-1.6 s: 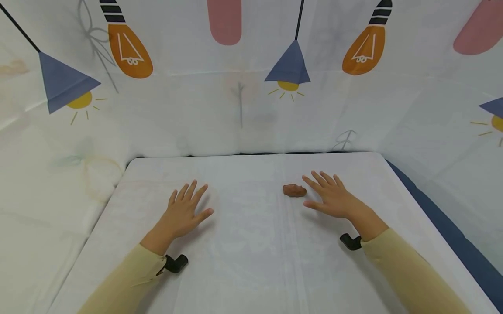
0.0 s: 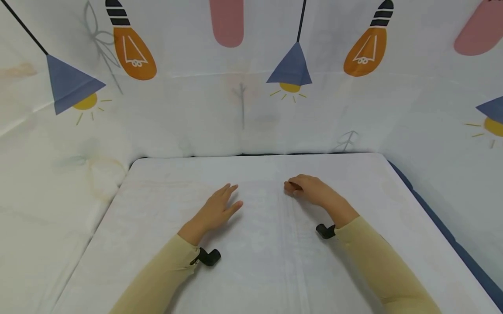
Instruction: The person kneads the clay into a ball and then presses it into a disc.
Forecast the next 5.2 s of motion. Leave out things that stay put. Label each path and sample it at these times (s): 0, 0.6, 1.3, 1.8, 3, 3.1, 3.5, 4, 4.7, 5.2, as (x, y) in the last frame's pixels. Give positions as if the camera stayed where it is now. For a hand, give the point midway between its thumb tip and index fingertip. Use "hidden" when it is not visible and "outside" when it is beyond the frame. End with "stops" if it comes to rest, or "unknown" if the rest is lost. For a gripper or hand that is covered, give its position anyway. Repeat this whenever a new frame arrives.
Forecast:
brown lump of clay: (292, 188) (280, 178) (263, 183) (252, 190) (258, 196) (258, 196) (255, 194) (260, 198) (261, 197) (257, 199)
left hand: (239, 195) (249, 180) (251, 169) (246, 168) (254, 172) (253, 172) (246, 167) (251, 169) (253, 166) (249, 161)
right hand: (293, 189) (278, 181) (262, 185) (252, 193) (269, 155) (267, 157) (260, 163) (267, 160) (262, 158) (262, 162)

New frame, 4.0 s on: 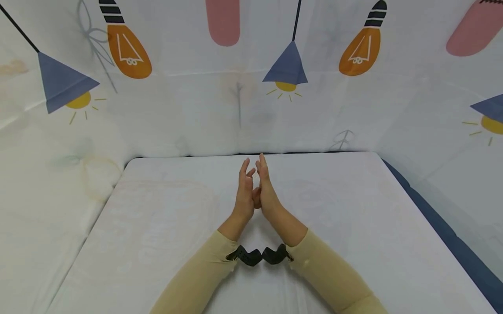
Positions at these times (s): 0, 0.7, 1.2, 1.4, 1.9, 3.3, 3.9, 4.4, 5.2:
left hand: (248, 167) (250, 165) (246, 160) (247, 160) (253, 165) (257, 167) (252, 166) (250, 164) (259, 167)

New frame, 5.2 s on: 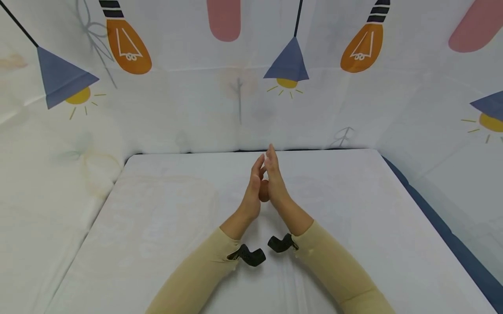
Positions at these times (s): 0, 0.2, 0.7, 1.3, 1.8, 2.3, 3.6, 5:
left hand: (259, 164) (254, 163) (248, 157) (260, 163) (262, 167) (252, 161) (258, 168) (256, 163)
right hand: (269, 150) (263, 157) (260, 160) (270, 152) (273, 145) (261, 157) (269, 149) (267, 155)

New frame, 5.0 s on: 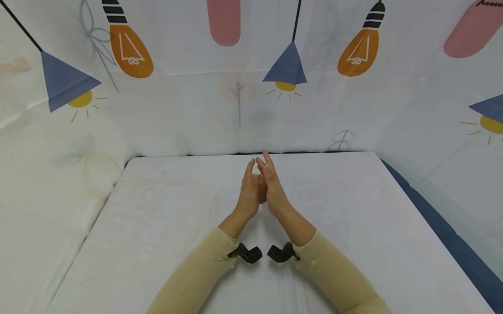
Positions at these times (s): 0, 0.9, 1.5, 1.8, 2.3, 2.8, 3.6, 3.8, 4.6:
left hand: (255, 165) (252, 165) (252, 164) (261, 169) (257, 168) (255, 164) (256, 170) (253, 167) (264, 172)

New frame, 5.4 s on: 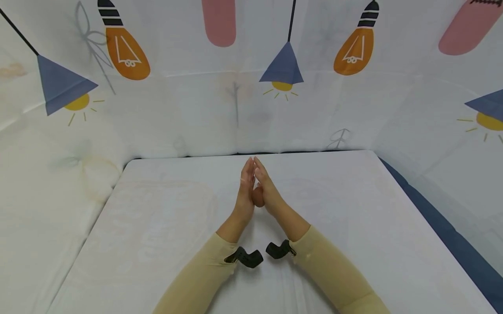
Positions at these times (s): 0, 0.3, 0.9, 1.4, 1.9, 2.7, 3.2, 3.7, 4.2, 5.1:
left hand: (248, 168) (246, 165) (257, 167) (257, 168) (249, 164) (257, 173) (251, 171) (249, 168) (254, 172) (245, 165)
right hand: (256, 163) (254, 165) (267, 153) (267, 151) (258, 162) (270, 152) (257, 160) (258, 158) (264, 153) (255, 164)

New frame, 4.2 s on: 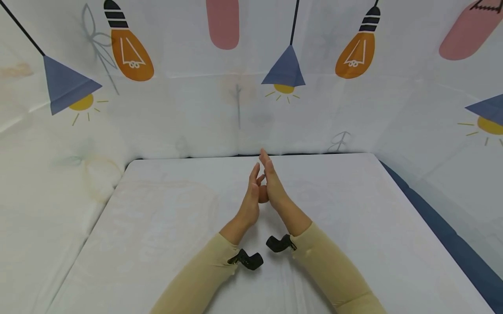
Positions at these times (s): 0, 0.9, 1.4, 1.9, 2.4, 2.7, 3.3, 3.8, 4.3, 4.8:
left hand: (256, 173) (246, 166) (257, 172) (257, 173) (248, 168) (248, 167) (263, 176) (253, 170) (250, 171) (258, 176)
right hand: (265, 154) (257, 165) (266, 158) (265, 154) (257, 165) (258, 165) (272, 153) (258, 163) (260, 158) (268, 153)

